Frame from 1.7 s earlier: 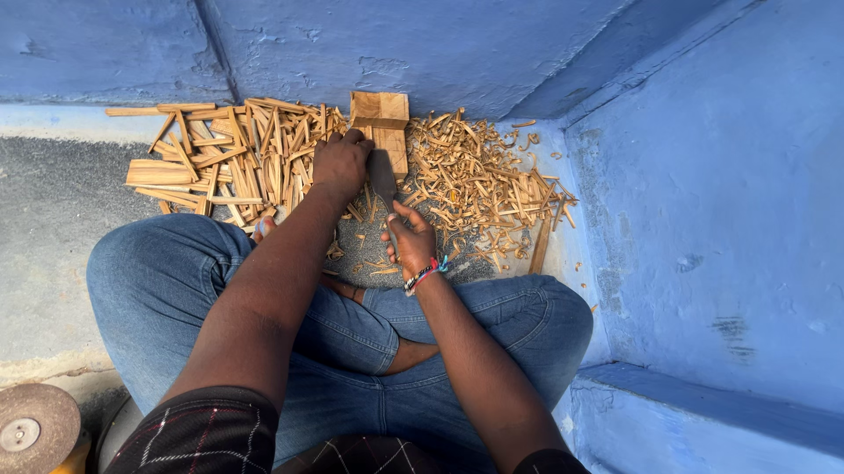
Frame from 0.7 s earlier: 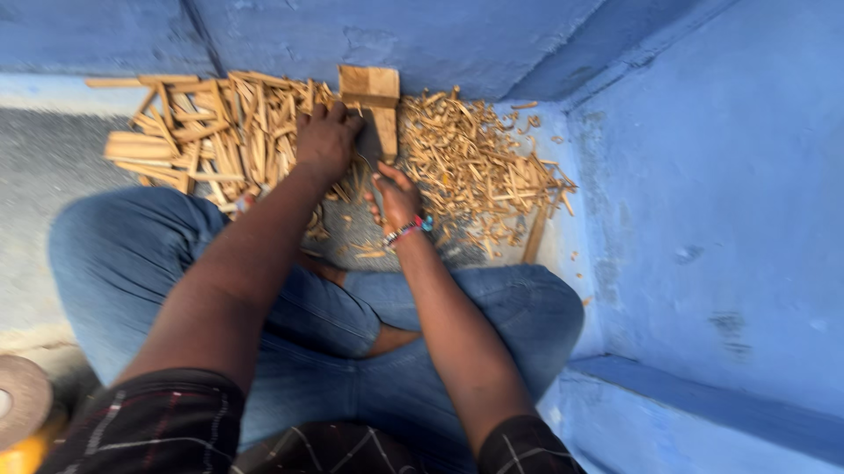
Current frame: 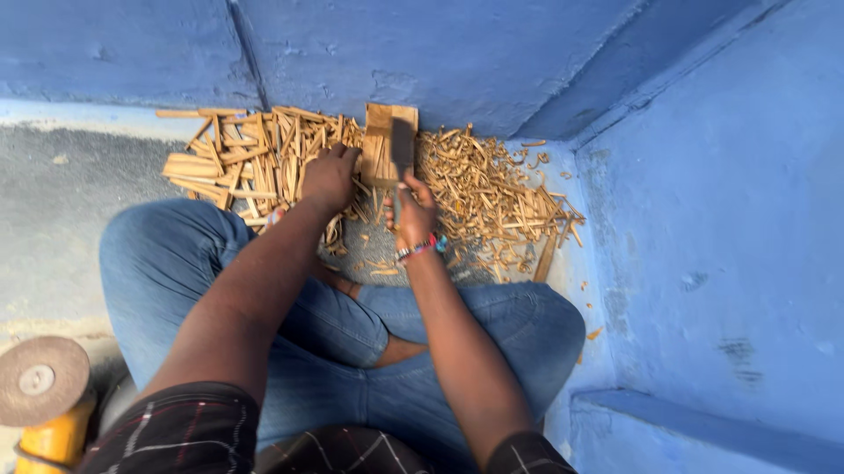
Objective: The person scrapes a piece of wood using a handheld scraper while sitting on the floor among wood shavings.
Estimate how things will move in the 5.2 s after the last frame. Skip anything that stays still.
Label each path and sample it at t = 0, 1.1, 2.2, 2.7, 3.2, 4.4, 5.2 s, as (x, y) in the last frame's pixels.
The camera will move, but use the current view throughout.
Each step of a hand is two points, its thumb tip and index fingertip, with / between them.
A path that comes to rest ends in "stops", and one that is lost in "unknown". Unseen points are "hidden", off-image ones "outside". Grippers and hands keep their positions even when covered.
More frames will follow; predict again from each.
flat metal scraper with handle: (401, 171) (401, 189) (374, 196) (376, 182) (380, 206) (380, 182) (381, 184)
left hand: (348, 175)/(359, 150) (355, 172)/(363, 163) (355, 161)/(365, 145) (357, 162)/(366, 145) (372, 177)/(372, 163) (374, 172)/(371, 153) (374, 192)/(375, 162)
right hand: (400, 187)/(406, 176) (404, 203)/(405, 191) (376, 209)/(378, 201) (375, 196)/(378, 185) (376, 221)/(379, 211) (382, 193)/(382, 188) (384, 197)/(382, 192)

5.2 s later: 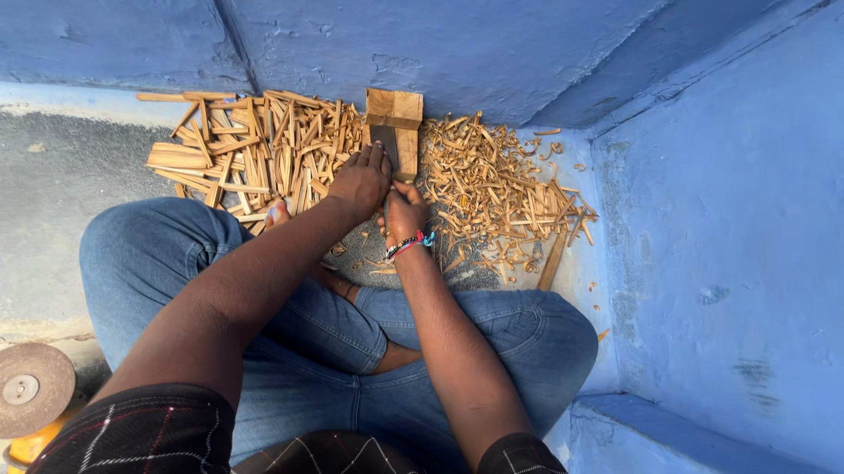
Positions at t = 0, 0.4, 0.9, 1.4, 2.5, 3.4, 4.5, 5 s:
flat metal scraper with handle: (388, 174) (418, 145) (428, 176) (427, 182) (403, 211) (402, 207) (389, 171) (411, 193)
short thin wooden stick: hidden hidden hidden (381, 153) (406, 164) (453, 192) (497, 159) (250, 111)
left hand: (381, 182)/(382, 150) (369, 155)/(360, 120) (387, 177)/(378, 144) (383, 167)/(379, 157) (398, 156)/(415, 152) (425, 186)/(433, 185) (505, 169)/(517, 133) (250, 115)/(246, 102)
right hand: (390, 188)/(389, 182) (413, 169)/(420, 158) (419, 193)/(427, 185) (417, 196)/(427, 190) (391, 231)/(406, 215) (391, 220)/(395, 211) (386, 204)/(388, 197) (398, 214)/(402, 211)

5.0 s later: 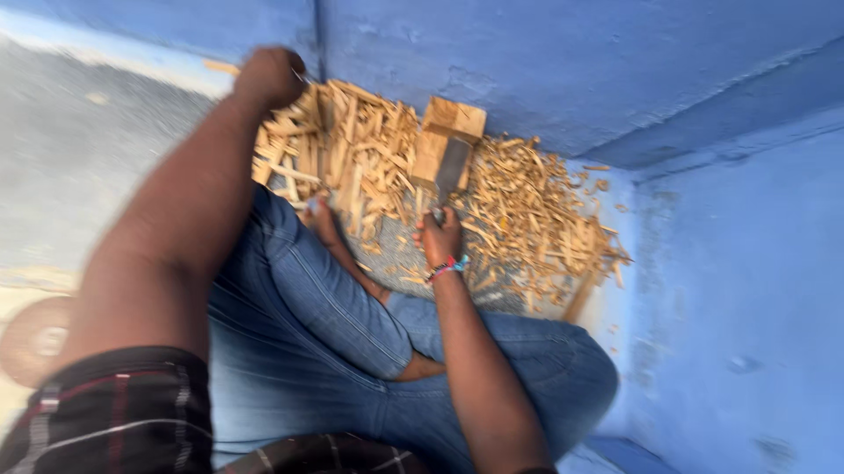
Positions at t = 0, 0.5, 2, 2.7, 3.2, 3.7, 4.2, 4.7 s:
flat metal scraper with handle: (443, 192) (428, 178) (431, 177) (428, 178) (434, 184) (428, 182) stops
left hand: (304, 84)/(302, 70) (276, 85)/(269, 70) (282, 81)/(267, 72) (303, 95)/(291, 87) (317, 63)/(309, 74) (288, 83)/(281, 65) (324, 167)/(296, 118) (313, 119)/(300, 98)
right hand: (426, 211)/(430, 209) (410, 200)/(416, 197) stops

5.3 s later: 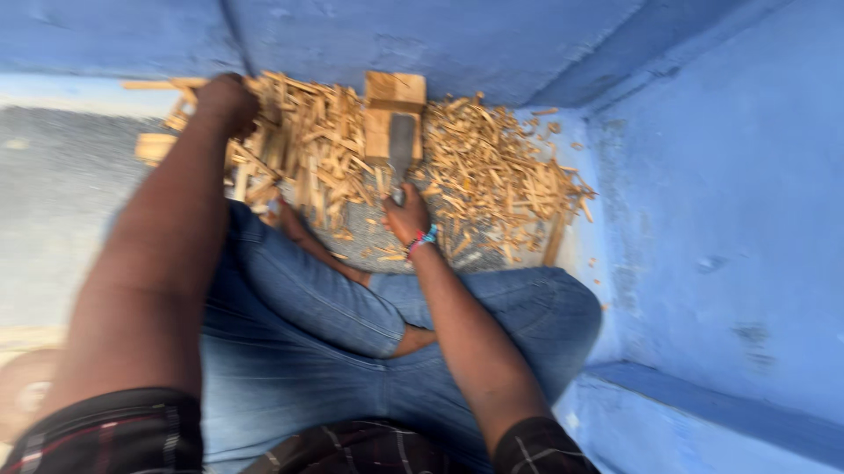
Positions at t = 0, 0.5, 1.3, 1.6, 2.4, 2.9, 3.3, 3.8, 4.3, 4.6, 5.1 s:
flat metal scraper with handle: (400, 169) (416, 173) (424, 177) (413, 180) (410, 178) (420, 174) (444, 204) (447, 202) (445, 175) (440, 156) (420, 173)
thin wooden stick: hidden hidden hidden hidden (281, 106) (314, 202) (358, 292) (339, 245) (370, 207) (362, 158) (401, 125)
left hand: (249, 126)/(239, 102) (295, 110)/(285, 102) (307, 101)/(307, 97) (302, 105)/(292, 88) (287, 132)/(276, 92) (316, 192)/(319, 184) (334, 269)/(342, 262) (314, 238)/(324, 237) (349, 187)/(354, 188) (366, 149)/(367, 150) (394, 154)/(398, 148)
right hand: (383, 196)/(390, 190) (405, 198)/(415, 184) (415, 199)/(425, 185) (402, 203)/(414, 185) (398, 201)/(410, 183) (408, 197)/(422, 178) (416, 226)/(432, 205) (426, 227)/(437, 211) (426, 189)/(433, 182) (424, 171)/(433, 163) (409, 196)/(419, 183)

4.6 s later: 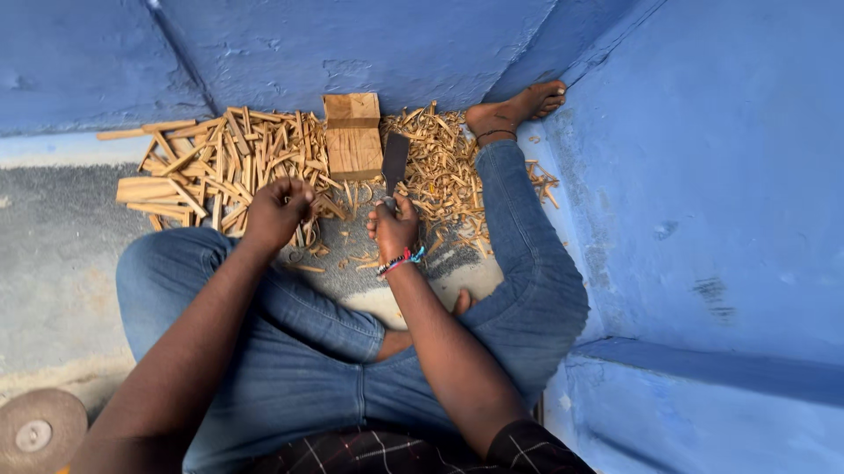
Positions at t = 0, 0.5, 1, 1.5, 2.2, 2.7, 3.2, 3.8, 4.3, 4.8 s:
flat metal scraper with handle: (392, 184) (375, 204) (372, 215) (373, 224) (387, 219) (377, 218) (377, 221) (357, 229) stops
thin wooden stick: (309, 201) (345, 162) (348, 171) (336, 161) (345, 164) stops
left hand: (311, 192)/(312, 193) (343, 192)/(346, 185) (344, 199)/(346, 184) (330, 196)/(342, 157) (346, 197)/(356, 180) (333, 194)/(342, 180) (335, 196)/(343, 175) (397, 241)/(385, 249) stops
right hand: (378, 202)/(387, 192) (367, 229)/(376, 214) (365, 241)/(376, 226) (365, 253)/(385, 221) (377, 247)/(394, 219) (369, 244)/(384, 217) (369, 247)/(384, 221) (358, 273)/(364, 272) stops

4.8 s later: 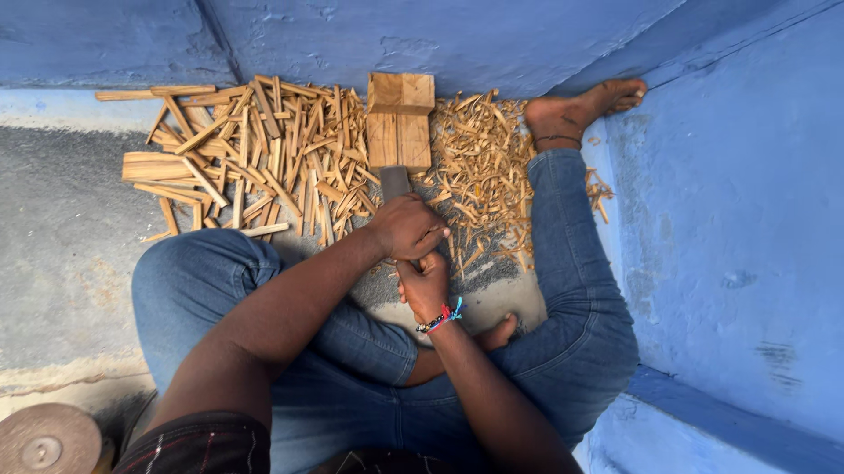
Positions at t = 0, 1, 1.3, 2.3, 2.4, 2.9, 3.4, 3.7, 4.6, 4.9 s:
flat metal scraper with handle: (400, 203) (452, 185) (442, 186) (407, 206) (403, 204) (401, 155) (419, 163) (448, 175) (440, 188) (428, 190)
left hand: (445, 232)/(433, 235) (386, 157)/(390, 133) (387, 165)/(391, 150) (445, 227)/(432, 228) (443, 223)/(427, 227) (443, 161)/(442, 167) (375, 135)/(383, 152) (397, 164)/(404, 143) (392, 166)/(392, 156) (395, 164)/(395, 156)
right hand: (397, 257)/(400, 260) (436, 211)/(458, 186) (429, 213)/(448, 187) (402, 256)/(403, 255) (402, 258)/(404, 257) (399, 202)/(401, 207) (412, 193)/(425, 163) (434, 204)/(452, 178) (429, 210)/(444, 187) (419, 214)/(433, 189)

